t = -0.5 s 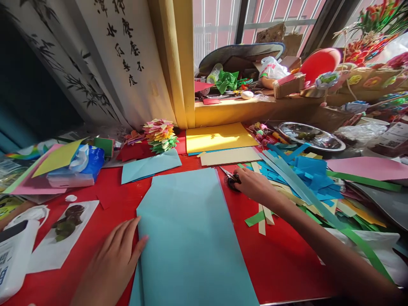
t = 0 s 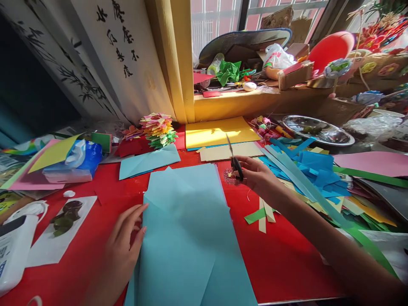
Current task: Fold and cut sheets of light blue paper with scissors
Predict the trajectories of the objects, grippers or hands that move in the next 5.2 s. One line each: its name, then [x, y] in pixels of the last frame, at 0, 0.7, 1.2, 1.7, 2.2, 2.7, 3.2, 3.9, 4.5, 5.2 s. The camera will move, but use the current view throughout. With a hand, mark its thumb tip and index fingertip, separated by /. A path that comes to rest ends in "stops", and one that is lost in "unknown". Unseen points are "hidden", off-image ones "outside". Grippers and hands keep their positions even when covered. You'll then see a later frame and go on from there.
black-handled scissors: [235, 162] [238, 166] [242, 166] [214, 207] [211, 214] [212, 214] [210, 212] [211, 212] [209, 211] [211, 209]
folded light blue paper sheet: [185, 229] [197, 211] [185, 186] [179, 172] [170, 154] [170, 147] [170, 146] [167, 144] [166, 144] [171, 151]
left hand: [146, 223]/[148, 206] [189, 177]/[187, 166] [166, 178]/[166, 184] unknown
right hand: [236, 170]/[231, 158] [233, 172]/[232, 162] [235, 168]/[235, 161] [211, 213]/[209, 213] [207, 223]/[204, 221] [208, 221]/[204, 219] [205, 218]/[203, 218] [206, 220]/[203, 218] [204, 219]/[202, 216] [204, 218]/[200, 213]

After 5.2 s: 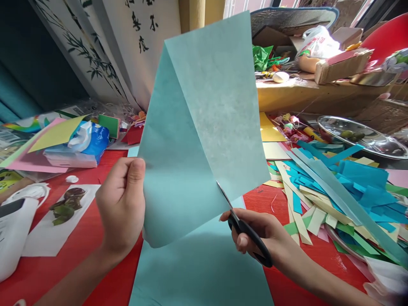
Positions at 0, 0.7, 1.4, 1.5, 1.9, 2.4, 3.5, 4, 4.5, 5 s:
black-handled scissors: [244, 226] [246, 229] [247, 229] [247, 227] [248, 223] [253, 222] [256, 219] [256, 215] [256, 211] [259, 210]
folded light blue paper sheet: [194, 144] [198, 155] [200, 168] [200, 170] [202, 182] [206, 195] [213, 215] [214, 219] [218, 227] [224, 234]
left hand: [140, 161]/[147, 177] [149, 165]/[154, 176] [158, 168]/[161, 182] [161, 170]/[163, 184] [169, 174]/[168, 190] [177, 180]/[173, 196] [189, 192]/[185, 207] [192, 194]/[188, 210] [196, 199]/[190, 214] [199, 204]/[193, 220]
right hand: [230, 235]/[221, 224] [232, 239]/[237, 245] [234, 236]/[236, 242] [235, 235]/[232, 237] [236, 231]/[226, 226] [238, 228]/[229, 224] [242, 221]/[233, 220] [242, 221]/[236, 219] [242, 221]/[235, 214] [243, 218]/[238, 215]

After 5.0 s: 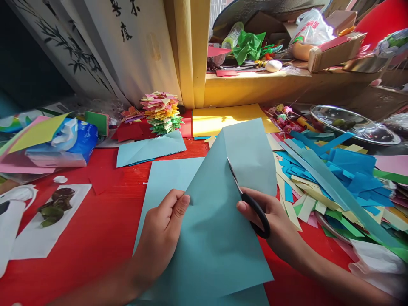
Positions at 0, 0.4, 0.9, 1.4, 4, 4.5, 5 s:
black-handled scissors: [247, 201] [248, 198] [251, 195] [254, 193] hidden hidden hidden
folded light blue paper sheet: [214, 225] [216, 228] [219, 232] [224, 238] [193, 204] [195, 202] [190, 210]
left hand: [188, 197]/[183, 214] [191, 202]/[186, 218] [194, 205]/[188, 222] [200, 209]/[192, 229] [189, 194]/[193, 183] [189, 194]/[192, 184] [196, 215]/[202, 191]
right hand: [231, 209]/[227, 206] [233, 204]/[231, 207] [235, 202]/[234, 204] [240, 197]/[232, 196] unknown

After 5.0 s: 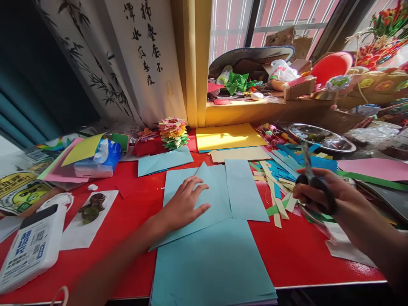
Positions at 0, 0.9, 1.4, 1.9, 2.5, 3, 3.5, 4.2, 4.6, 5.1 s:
folded light blue paper sheet: [203, 204] [203, 195] [200, 182] [210, 186] [227, 171] [213, 237] [216, 236] [225, 235] stops
left hand: [208, 206]/[210, 190] [187, 214]/[205, 190] [168, 167]/[168, 158] [188, 179]/[189, 176] [162, 169]/[166, 170] [217, 204]/[216, 191] [206, 192]/[201, 177] [202, 190]/[203, 186] [204, 192]/[204, 189] [201, 189]/[200, 193]

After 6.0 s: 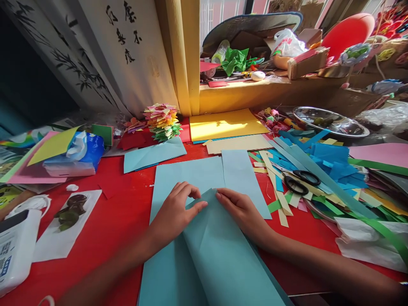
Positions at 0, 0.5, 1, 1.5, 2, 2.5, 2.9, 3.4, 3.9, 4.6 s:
folded light blue paper sheet: [223, 251] [219, 250] [215, 251] [210, 255] [213, 256] [211, 257] [207, 258] stops
left hand: [204, 200]/[199, 200] [195, 198]/[199, 202] [206, 204]/[210, 204] [218, 219]/[210, 221] [205, 204]/[207, 211] [210, 208]/[209, 220] [208, 207]/[206, 216] [206, 207]/[203, 217] stops
right hand: [218, 194]/[212, 203] [215, 195]/[205, 204] [217, 196]/[215, 207] [214, 200]/[214, 213] [209, 202]/[198, 200] [210, 203]/[201, 213] [213, 203]/[202, 205] [213, 206]/[202, 210] [213, 206]/[203, 206] [207, 210]/[200, 223]

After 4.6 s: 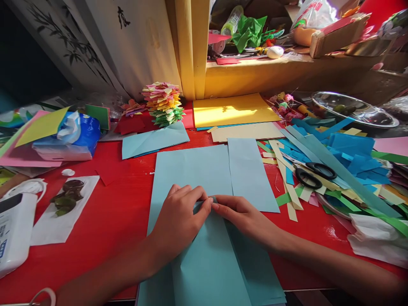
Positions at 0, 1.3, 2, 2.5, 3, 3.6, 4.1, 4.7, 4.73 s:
folded light blue paper sheet: [214, 255] [240, 242] [243, 241] [247, 241] [239, 242] stops
left hand: [210, 199]/[205, 210] [206, 187]/[190, 201] [200, 184]/[199, 181] [198, 181]/[201, 183] [197, 186]/[203, 187] [204, 213]/[201, 192] [219, 248]/[221, 211] outside/[258, 256] outside/[258, 257]
right hand: [213, 202]/[205, 215] [233, 174]/[234, 188] [236, 168]/[235, 180] [233, 169]/[236, 182] [231, 174]/[231, 183] [232, 174]/[234, 183] [231, 173]/[241, 183] stops

